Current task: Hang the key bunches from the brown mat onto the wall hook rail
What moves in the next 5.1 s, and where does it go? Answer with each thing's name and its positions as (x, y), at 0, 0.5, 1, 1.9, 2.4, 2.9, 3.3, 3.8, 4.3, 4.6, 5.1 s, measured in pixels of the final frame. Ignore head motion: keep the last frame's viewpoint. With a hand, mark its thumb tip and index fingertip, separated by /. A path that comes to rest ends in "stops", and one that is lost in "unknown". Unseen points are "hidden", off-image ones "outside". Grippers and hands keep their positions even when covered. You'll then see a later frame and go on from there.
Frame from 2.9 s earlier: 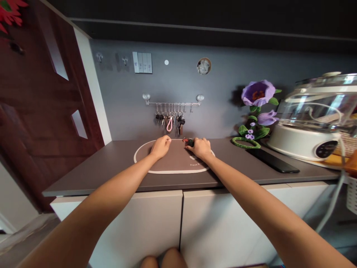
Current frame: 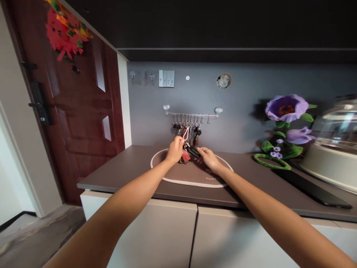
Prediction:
key bunch with black car fob and red tag: (190, 153) (191, 156) (194, 156) (207, 132) (205, 133) (205, 135) stops
key with small red fob: (204, 151) (204, 151) (204, 151) (204, 151) (204, 151) (204, 151) (204, 151) (204, 151) (200, 151) (199, 152) (195, 151)
left hand: (183, 140)/(184, 142) (188, 143)/(188, 145) (190, 145)/(191, 146) (188, 147)/(188, 150) (188, 147)/(188, 149) (188, 147)/(188, 149) (188, 148)/(188, 149) (189, 149)/(188, 150) (188, 151)/(188, 151) stops
right hand: (197, 148)/(196, 153) (196, 146)/(193, 148) (198, 145)/(196, 147) (208, 121)/(208, 125) (205, 121)/(205, 125) (205, 123)/(204, 127) (205, 125)/(205, 129) (211, 141)/(210, 142) (203, 155)/(199, 153) (202, 155)/(198, 155) (199, 151)/(198, 154)

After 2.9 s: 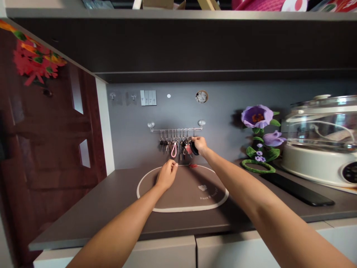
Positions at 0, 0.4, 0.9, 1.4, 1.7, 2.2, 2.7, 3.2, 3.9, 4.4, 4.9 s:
key with small red fob: (194, 166) (194, 166) (194, 166) (189, 166) (188, 168) (183, 168) (179, 165) (181, 168) (180, 168) (182, 165) (196, 146)
right hand: (191, 136)/(190, 140) (191, 138)/(191, 141) (198, 153)/(198, 154) (193, 169)/(189, 168) (192, 170)/(188, 170) (188, 166)/(188, 170) (184, 162)/(182, 166) (184, 164)/(183, 164) (179, 164)/(180, 165) (183, 160)/(184, 162) (195, 142)/(196, 145)

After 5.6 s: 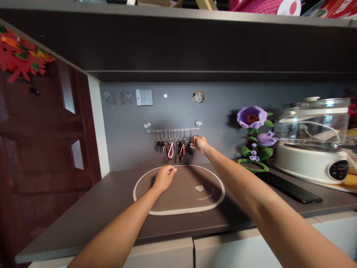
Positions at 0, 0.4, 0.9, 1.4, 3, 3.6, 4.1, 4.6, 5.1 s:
key bunch with black car fob and red tag: (187, 149) (187, 149) (187, 149) (187, 149) (185, 148) (184, 136) (190, 152) (197, 172) (201, 177)
key bunch with brown clip: (162, 147) (162, 147) (162, 147) (162, 147) (165, 145) (167, 134) (163, 150) (153, 173) (154, 179)
key bunch with pink loop strap: (171, 151) (171, 151) (171, 151) (171, 151) (172, 150) (173, 139) (171, 154) (157, 178) (163, 181)
key bunch with brown leather strap: (180, 152) (180, 152) (180, 152) (180, 152) (178, 153) (180, 139) (184, 156) (189, 182) (183, 181)
dark and silver key bunch: (166, 147) (166, 147) (166, 147) (166, 147) (168, 145) (170, 135) (167, 150) (163, 164) (159, 178)
silver key bunch: (176, 149) (176, 149) (176, 149) (176, 149) (176, 145) (177, 135) (176, 150) (174, 176) (174, 176)
left hand: (176, 169)/(176, 174) (176, 175)/(175, 169) (176, 182)/(164, 152) (167, 206)/(150, 166) (160, 139)/(171, 139) (168, 128)/(174, 124) (164, 145)/(168, 142) (157, 160)/(158, 164) (153, 162)/(154, 165)
right hand: (192, 138)/(192, 139) (197, 144)/(197, 144) (192, 172)/(195, 147) (189, 193)/(194, 159) (190, 138)/(183, 140) (192, 132)/(186, 132) unknown

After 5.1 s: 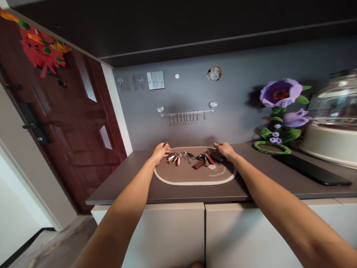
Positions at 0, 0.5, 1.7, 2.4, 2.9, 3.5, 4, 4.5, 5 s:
small black-headed key bunch: (168, 131) (168, 131) (168, 131) (168, 131) (163, 154) (163, 152) (166, 149) stops
left hand: (169, 144)/(169, 147) (171, 145)/(170, 150) (165, 144)/(166, 154) (167, 147)/(169, 148) (166, 155)/(170, 152) (165, 151)/(168, 149) (167, 147)/(169, 145) (169, 148)/(172, 145) (166, 145)/(168, 142)
right hand: (214, 144)/(212, 148) (208, 144)/(207, 146) (191, 140)/(191, 153) (175, 147)/(173, 145) (174, 149)/(172, 149) (174, 150)/(172, 150) (171, 149)/(171, 148) (171, 148)/(172, 148) (173, 146)/(171, 146)

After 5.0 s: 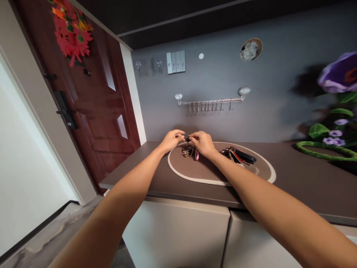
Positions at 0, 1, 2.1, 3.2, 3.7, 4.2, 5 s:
small black-headed key bunch: (187, 138) (193, 129) (189, 117) stops
key bunch with brown clip: (186, 152) (186, 152) (186, 152) (186, 152) (186, 151) (187, 150) (185, 141)
left hand: (184, 137)/(186, 134) (182, 140)/(184, 143) (182, 140)/(184, 144) (184, 144)/(187, 144) (185, 146)/(187, 147) (184, 145)/(186, 146) (182, 134)/(184, 135)
right hand: (191, 138)/(189, 138) (195, 123)/(194, 126) (192, 113)/(191, 113) (194, 138)/(193, 137) (194, 143)/(191, 142) stops

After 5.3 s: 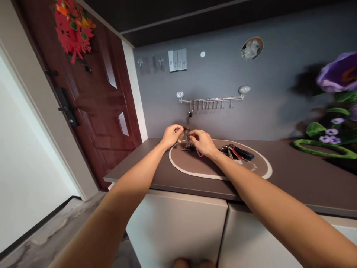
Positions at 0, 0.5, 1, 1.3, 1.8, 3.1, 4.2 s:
key bunch with brown clip: (186, 135) (188, 134) (189, 133) (193, 132) (195, 132) (195, 115) (195, 117)
left hand: (183, 129)/(184, 130) (184, 127)/(185, 128) (181, 126)/(183, 127) (183, 128)/(185, 129) (189, 135)/(190, 135) (187, 134)/(188, 137) (186, 134)/(187, 137)
right hand: (192, 137)/(188, 135) (192, 134)/(191, 132) (193, 131)/(192, 133) (198, 128)/(196, 131) (202, 126)/(199, 129) (199, 105)/(197, 108) (200, 112)/(197, 109)

